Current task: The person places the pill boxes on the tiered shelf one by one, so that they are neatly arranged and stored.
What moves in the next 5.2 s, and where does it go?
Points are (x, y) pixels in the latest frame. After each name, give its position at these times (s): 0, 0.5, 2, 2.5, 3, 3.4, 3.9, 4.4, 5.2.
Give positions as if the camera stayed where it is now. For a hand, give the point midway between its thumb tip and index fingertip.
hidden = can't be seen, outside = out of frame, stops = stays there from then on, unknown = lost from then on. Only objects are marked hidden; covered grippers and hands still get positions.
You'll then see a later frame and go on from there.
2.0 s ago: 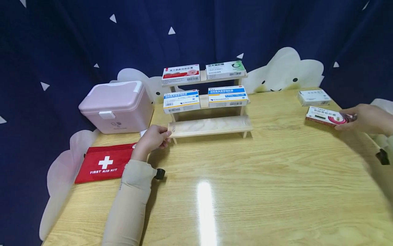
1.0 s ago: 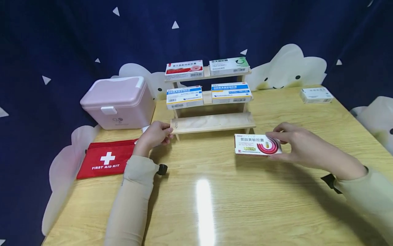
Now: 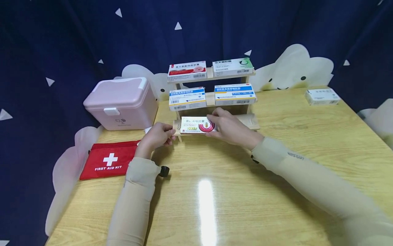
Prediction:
small white pill box: (323, 96) (323, 96) (323, 96) (323, 96) (323, 96) (324, 96) (322, 97) (321, 97) (327, 119)
right hand: (209, 126) (201, 124) (272, 122) (339, 101) (339, 99) (335, 95) (331, 96) (331, 97) (338, 120)

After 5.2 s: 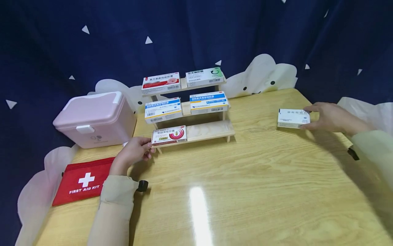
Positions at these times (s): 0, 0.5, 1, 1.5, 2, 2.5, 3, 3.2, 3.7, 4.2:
small white pill box: (294, 119) (286, 135) (269, 147) (252, 153) (235, 143) (219, 135) (215, 127) stops
right hand: (303, 119) (296, 136) (280, 147) (262, 151) (245, 142) (229, 133) (224, 126) stops

